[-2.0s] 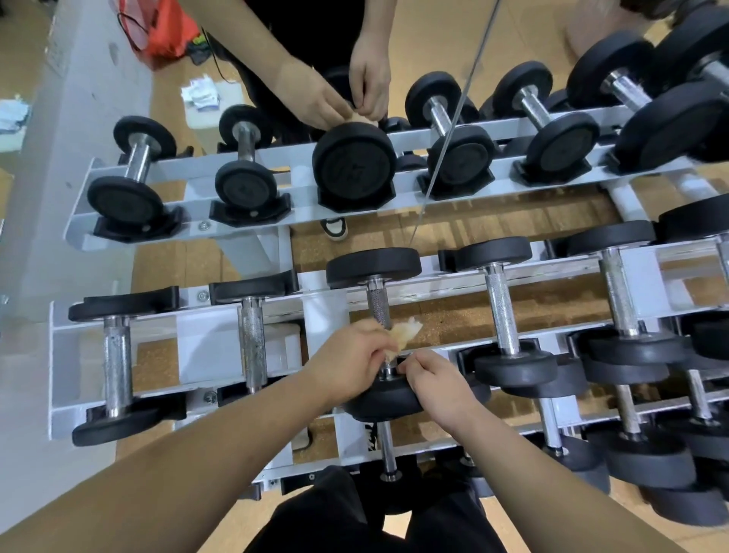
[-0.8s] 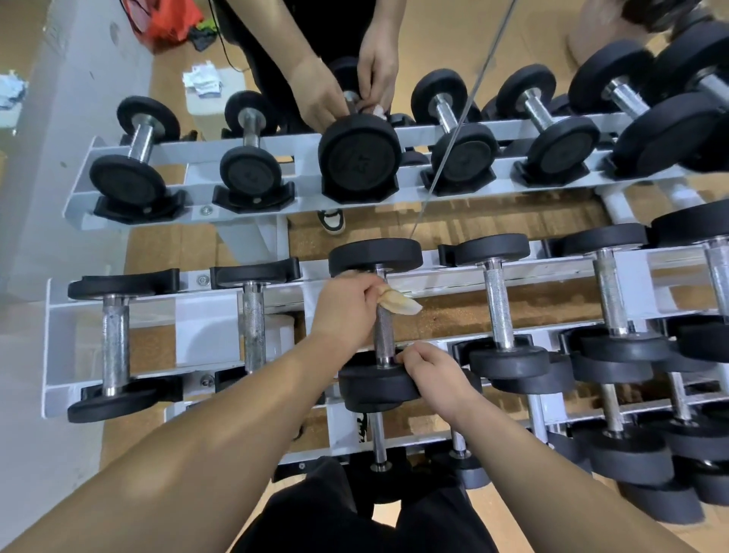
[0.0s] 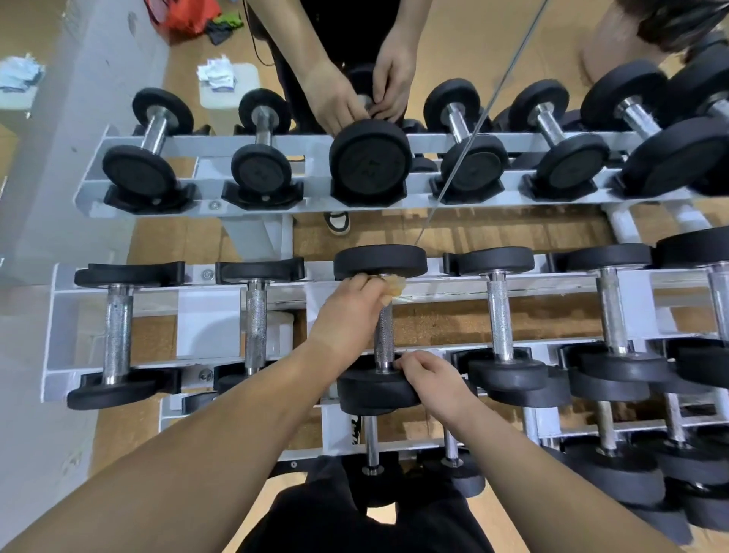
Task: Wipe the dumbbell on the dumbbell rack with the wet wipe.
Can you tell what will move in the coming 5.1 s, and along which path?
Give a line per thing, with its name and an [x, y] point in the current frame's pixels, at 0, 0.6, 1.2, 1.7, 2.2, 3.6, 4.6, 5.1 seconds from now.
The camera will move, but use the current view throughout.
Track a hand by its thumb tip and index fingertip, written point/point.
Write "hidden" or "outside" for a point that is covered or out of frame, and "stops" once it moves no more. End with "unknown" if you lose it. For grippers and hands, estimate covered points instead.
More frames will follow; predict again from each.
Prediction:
stained yellowish wet wipe: [393, 286] [396, 303] [465, 346] [605, 390] [560, 349] [493, 291] [497, 302] [499, 329]
left hand: [374, 301]/[383, 290] [385, 306]/[392, 308] [465, 346]/[458, 355] [596, 371]/[601, 373] [548, 324]/[539, 327] [498, 296]/[506, 303] [503, 300]/[501, 295] [503, 331]/[507, 334]
right hand: [406, 356]/[399, 374] [407, 360]/[393, 370] [463, 372]/[447, 345] [639, 365]/[587, 365] [587, 322]/[570, 310] [515, 351]/[512, 296] [528, 348]/[507, 301] [530, 348]/[508, 302]

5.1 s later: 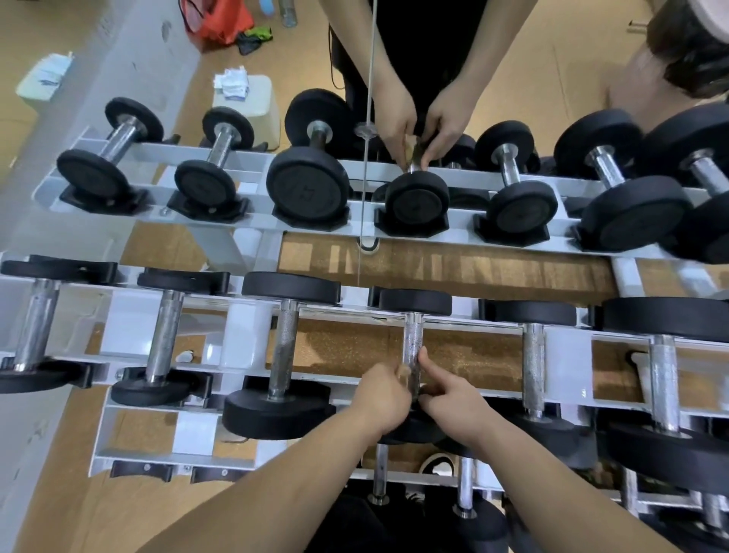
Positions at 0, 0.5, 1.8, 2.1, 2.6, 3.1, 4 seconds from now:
stained yellowish wet wipe: [403, 372] [398, 361] [400, 340] [406, 326] [409, 345] [413, 368] [438, 320]
left hand: [405, 374]/[411, 378] [404, 375]/[407, 370] [408, 364]/[407, 347] [413, 343]/[406, 323] [415, 353]/[416, 351] [404, 373]/[419, 366] [389, 377]/[393, 367]
right hand: [425, 398]/[416, 345] [423, 395]/[415, 344] [437, 407]/[412, 349] [438, 410]/[414, 352] [438, 409]/[415, 350] [461, 352]/[428, 371] [425, 337]/[414, 327]

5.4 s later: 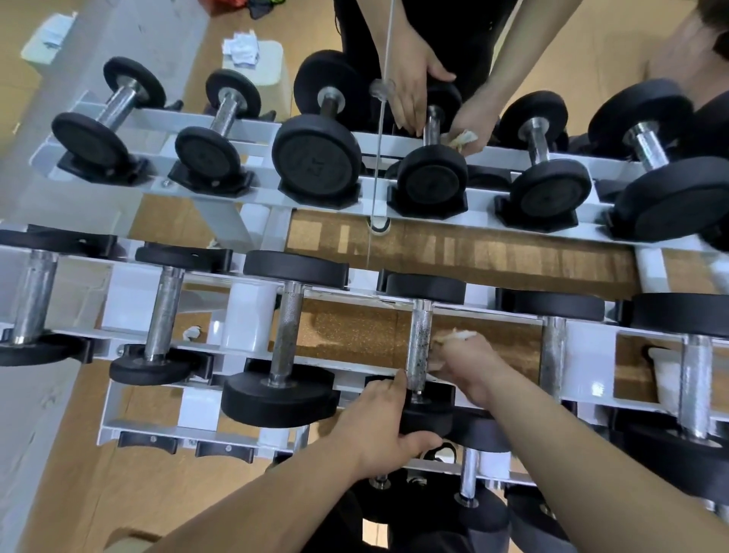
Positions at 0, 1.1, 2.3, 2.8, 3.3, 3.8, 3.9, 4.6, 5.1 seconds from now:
stained yellowish wet wipe: [451, 340] [453, 319] [404, 400] [398, 405] [380, 304] [443, 321] [443, 326] [447, 374] [445, 354]
left hand: [437, 435]/[406, 370] [439, 432]/[405, 370] [379, 444]/[387, 404] [392, 416]/[387, 360] [375, 325]/[376, 327] [415, 324]/[427, 316] [422, 326]/[431, 321] [424, 376]/[432, 376] [423, 340]/[428, 342]
right hand: [434, 353]/[426, 344] [428, 333]/[413, 324] [422, 405]/[425, 353] [410, 400]/[392, 372] [438, 388]/[436, 372] [437, 394]/[429, 381] [439, 394]/[430, 380] [442, 393]/[433, 390] [443, 398]/[439, 415]

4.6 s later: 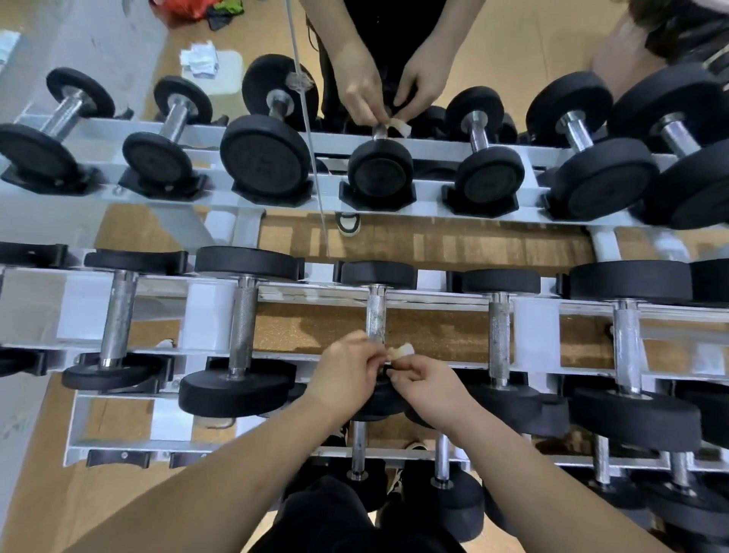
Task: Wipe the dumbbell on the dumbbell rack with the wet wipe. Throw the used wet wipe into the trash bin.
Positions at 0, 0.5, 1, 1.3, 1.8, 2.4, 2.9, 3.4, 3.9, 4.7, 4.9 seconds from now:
stained yellowish wet wipe: [399, 353] [397, 335] [394, 319] [393, 309] [394, 326] [377, 375] [259, 487] outside outside outside outside
left hand: [378, 356]/[385, 356] [375, 323]/[381, 325] [364, 298]/[372, 305] [366, 304]/[377, 304] [370, 323]/[376, 318] [362, 378]/[368, 387] [280, 534]/[270, 521] outside outside outside outside
right hand: [396, 372]/[387, 370] [397, 377]/[393, 392] [383, 421]/[389, 391] [384, 421]/[390, 392] [385, 424]/[387, 390] [385, 402]/[378, 400] [259, 491]/[265, 461] outside outside outside outside

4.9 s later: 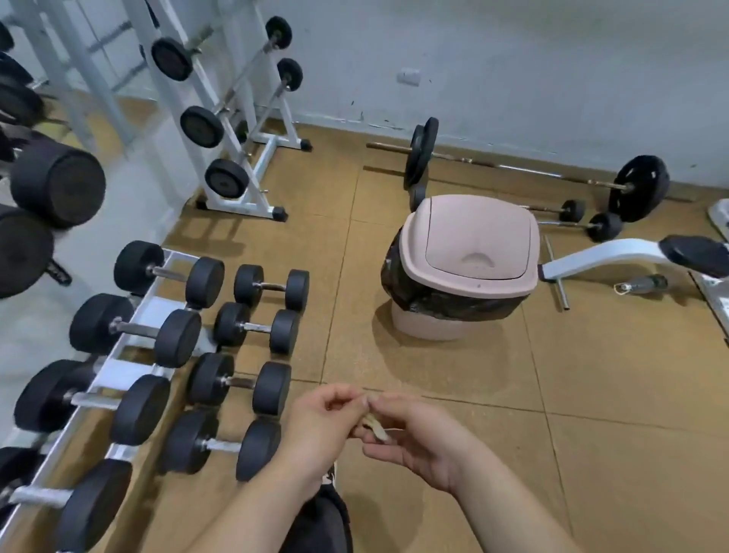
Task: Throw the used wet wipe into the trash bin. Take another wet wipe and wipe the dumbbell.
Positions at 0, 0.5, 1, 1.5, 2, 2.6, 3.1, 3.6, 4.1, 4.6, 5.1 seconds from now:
stained yellowish wet wipe: [375, 426] [483, 250] [493, 235] [477, 259] hidden hidden hidden hidden hidden hidden hidden
pink trash bin swing lid: [478, 238] [478, 238] [488, 218] [488, 201] [503, 179] [502, 245] hidden hidden hidden hidden hidden
left hand: [363, 403]/[368, 401] [452, 250]/[459, 244] [474, 220]/[469, 216] [464, 229]/[461, 220] [458, 208]/[453, 209] [428, 454]/[416, 434] outside unknown
right hand: [368, 405]/[358, 407] [482, 241]/[484, 248] [493, 234]/[497, 238] [485, 257]/[485, 262] [465, 212]/[473, 214] [389, 394]/[412, 407] outside unknown

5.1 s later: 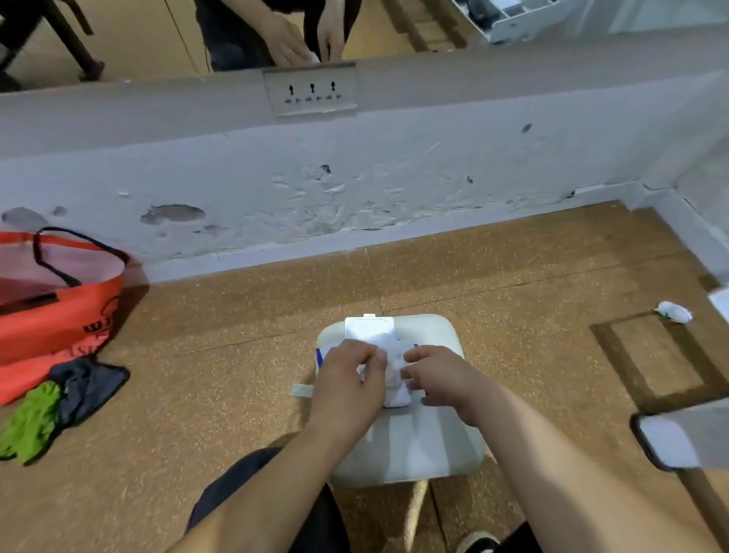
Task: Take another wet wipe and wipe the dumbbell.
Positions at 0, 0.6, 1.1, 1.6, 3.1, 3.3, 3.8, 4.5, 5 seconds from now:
clean white wet wipe: [385, 363] [380, 342] [690, 309] hidden hidden hidden hidden hidden hidden
left hand: [378, 351]/[383, 368] [369, 315]/[381, 313] [600, 231]/[557, 197] unknown
right hand: [415, 378]/[401, 370] [397, 321]/[380, 328] [623, 208]/[536, 257] unknown

